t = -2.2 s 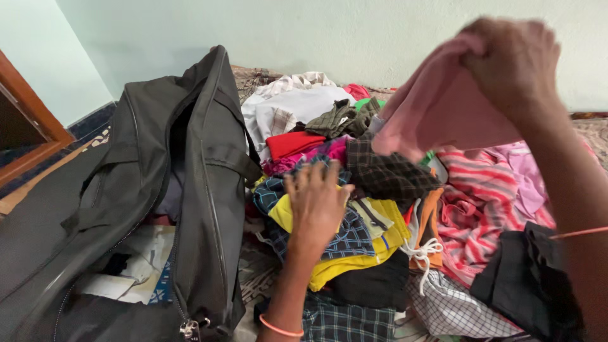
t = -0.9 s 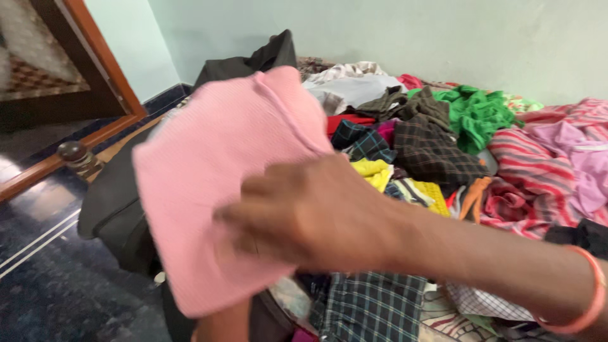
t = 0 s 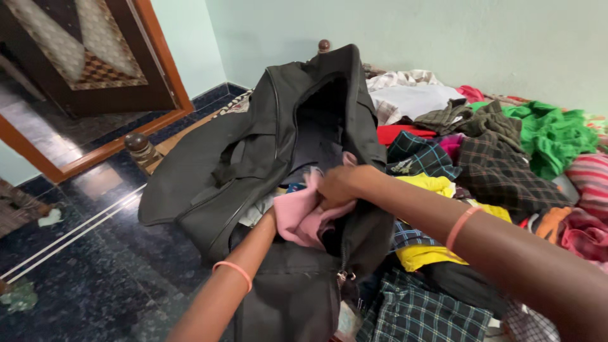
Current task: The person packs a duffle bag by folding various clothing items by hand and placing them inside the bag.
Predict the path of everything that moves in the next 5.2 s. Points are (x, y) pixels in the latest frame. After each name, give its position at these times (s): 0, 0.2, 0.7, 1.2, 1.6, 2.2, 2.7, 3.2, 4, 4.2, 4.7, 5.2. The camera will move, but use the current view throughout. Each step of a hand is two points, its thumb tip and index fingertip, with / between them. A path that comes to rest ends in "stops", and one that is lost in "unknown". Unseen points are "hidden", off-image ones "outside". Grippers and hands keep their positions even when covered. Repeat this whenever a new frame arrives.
pink folded top: (306, 211) (308, 185) (284, 169) (272, 143) (309, 166) (302, 158) (288, 169) (274, 135) (282, 163) (285, 165) (276, 172) (281, 166)
black duffle bag: (285, 190) (300, 196) (291, 193) (288, 185) (296, 181) (298, 176) stops
left hand: (317, 158)/(310, 153) (305, 131)/(295, 127) (283, 123)/(272, 124) (270, 120)/(255, 122) (263, 122)/(244, 115) (260, 138)/(251, 133) (297, 150)/(304, 137) (246, 131)/(238, 121) (267, 148)/(258, 139) (268, 149)/(259, 140) (263, 148)/(251, 138) (289, 187)/(279, 179)
right hand: (325, 211)/(324, 192) (355, 219)/(340, 191) (324, 171)/(328, 157) (307, 168)/(304, 180) (321, 148)/(315, 156) (339, 131)/(321, 129) (293, 141)/(317, 128) (285, 111)/(285, 90) (304, 72)/(303, 69) (296, 151)/(307, 147) (295, 157)/(297, 153) (296, 183)/(297, 174)

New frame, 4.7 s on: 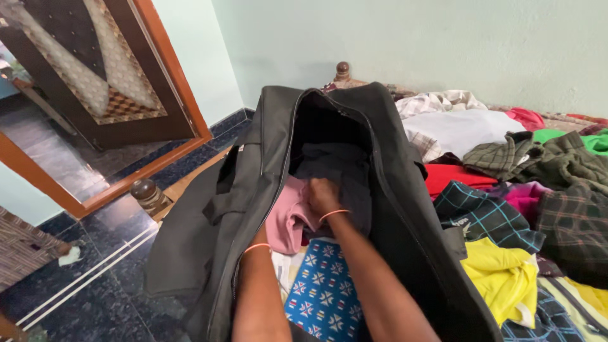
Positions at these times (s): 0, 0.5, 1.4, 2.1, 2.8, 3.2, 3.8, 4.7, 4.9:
pink folded top: (290, 214) (295, 210) (301, 215) (307, 207) (294, 216) (298, 205) (298, 224) (286, 237) (286, 237)
black duffle bag: (318, 219) (318, 219) (318, 219) (318, 219) (318, 219) (318, 219) (318, 219) (305, 259) (306, 240)
left hand: (273, 187)/(260, 175) (305, 235)/(293, 224) (291, 242)/(288, 224) (308, 226)/(292, 209) (301, 185)/(292, 177) (313, 201)/(298, 191) (307, 185)/(293, 172) (211, 187)/(212, 186) (206, 165)/(207, 164)
right hand: (311, 194)/(314, 188) (314, 231)/(315, 217) (313, 250)/(311, 231) (301, 224)/(320, 216) (310, 208)/(313, 207) (303, 203)/(306, 206) (310, 202)/(326, 191) (392, 162)/(380, 99) (398, 137)/(387, 72)

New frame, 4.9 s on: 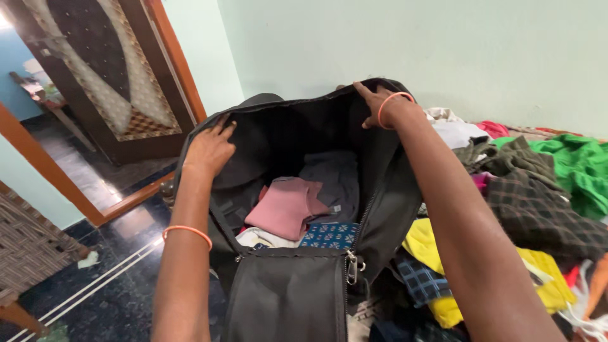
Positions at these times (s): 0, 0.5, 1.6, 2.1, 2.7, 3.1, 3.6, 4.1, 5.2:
dark brown plaid shorts: (540, 215) (540, 215) (540, 215) (540, 215) (540, 215) (548, 198) (534, 203) (521, 201) (540, 220)
left hand: (222, 152)/(222, 152) (264, 171)/(279, 155) (330, 212)/(333, 202) (365, 173)/(357, 147) (519, 203)/(497, 157) (511, 191)/(500, 168) (483, 193)/(472, 179) (507, 196)/(519, 190) (523, 188)/(534, 187)
right hand: (365, 129)/(355, 82) (366, 158)/(339, 125) (337, 204)/(315, 185) (367, 163)/(348, 138) (490, 206)/(482, 191) (510, 204)/(521, 178) (510, 216)/(528, 201) (584, 207)/(565, 204) (607, 208)/outside

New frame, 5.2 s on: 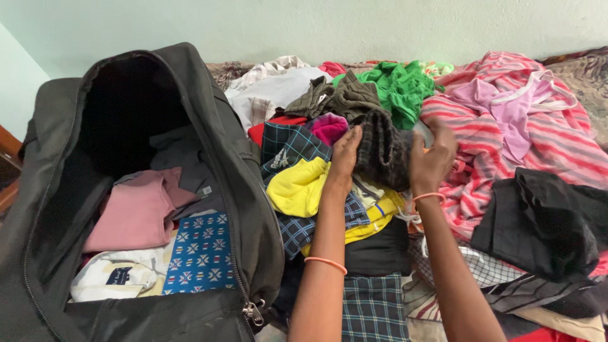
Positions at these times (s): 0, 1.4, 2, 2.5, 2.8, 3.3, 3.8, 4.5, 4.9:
dark brown plaid shorts: (384, 152) (450, 129) (376, 178) (385, 182) (390, 180) (399, 175) (393, 165) (347, 179) (359, 183)
left hand: (359, 130)/(368, 127) (341, 126)/(339, 113) (308, 166)/(295, 150) (402, 186)/(388, 154) (411, 210)/(386, 170) (402, 199)/(387, 167) (402, 200)/(395, 164) (404, 201)/(390, 171) (386, 214)/(383, 194)
right hand: (415, 131)/(435, 118) (580, 97)/(589, 76) (456, 171)/(456, 167) (459, 171)/(454, 173) (468, 165)/(463, 162) (490, 157)/(478, 145) (469, 120)/(467, 106) (357, 160)/(365, 143) (327, 204)/(325, 171)

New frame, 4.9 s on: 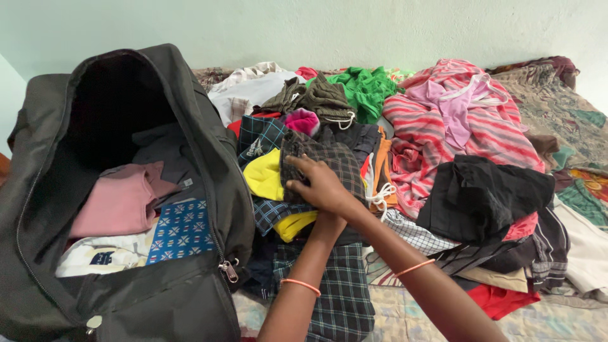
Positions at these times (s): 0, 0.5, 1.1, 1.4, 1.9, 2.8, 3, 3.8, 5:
dark brown plaid shorts: (323, 169) (321, 173) (320, 171) (322, 172) (319, 164) (359, 132) (353, 132) (310, 118) (129, 140)
left hand: (351, 200)/(346, 181) (369, 238)/(356, 229) (366, 161)/(356, 147) (353, 154)/(340, 150) (354, 135)/(342, 127) (353, 67)/(331, 67) (353, 78)/(328, 71) (288, 84)/(266, 76) (98, 162)/(80, 138)
right hand: (291, 184)/(290, 156) (318, 154)/(313, 142) (353, 188)/(354, 175) (359, 190)/(367, 174) (349, 165)/(366, 160) (394, 103)/(402, 93) (391, 126)/(395, 113) (345, 116)/(341, 106) (156, 127)/(163, 102)

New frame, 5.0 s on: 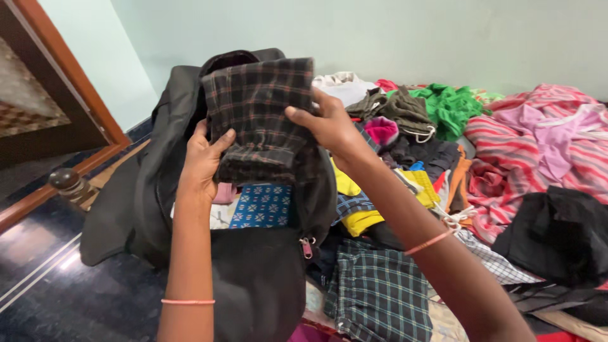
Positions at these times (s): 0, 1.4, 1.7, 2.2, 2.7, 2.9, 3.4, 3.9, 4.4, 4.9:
dark brown plaid shorts: (261, 119) (262, 208) (255, 216) (273, 221) (269, 215) (256, 209) (273, 212) stops
black duffle bag: (223, 204) (223, 204) (223, 204) (223, 204) (223, 204) (235, 195) (236, 192) (237, 196) (241, 195) (249, 191)
left hand: (236, 132)/(224, 112) (233, 212)/(234, 205) (238, 211)/(235, 206) (277, 188)/(274, 172) (280, 203)/(286, 185) (287, 228)/(289, 209) (280, 219)/(270, 202) (274, 221)/(269, 188) (259, 239)/(256, 204) (260, 237)/(262, 207)
right hand: (290, 111)/(293, 93) (270, 190)/(263, 180) (263, 215)/(255, 207) (183, 116)/(150, 85) (267, 172)/(256, 155) (264, 143)/(253, 108) (254, 133)/(253, 110) (271, 176)/(258, 157) (286, 175)/(274, 139) (261, 142)/(259, 124)

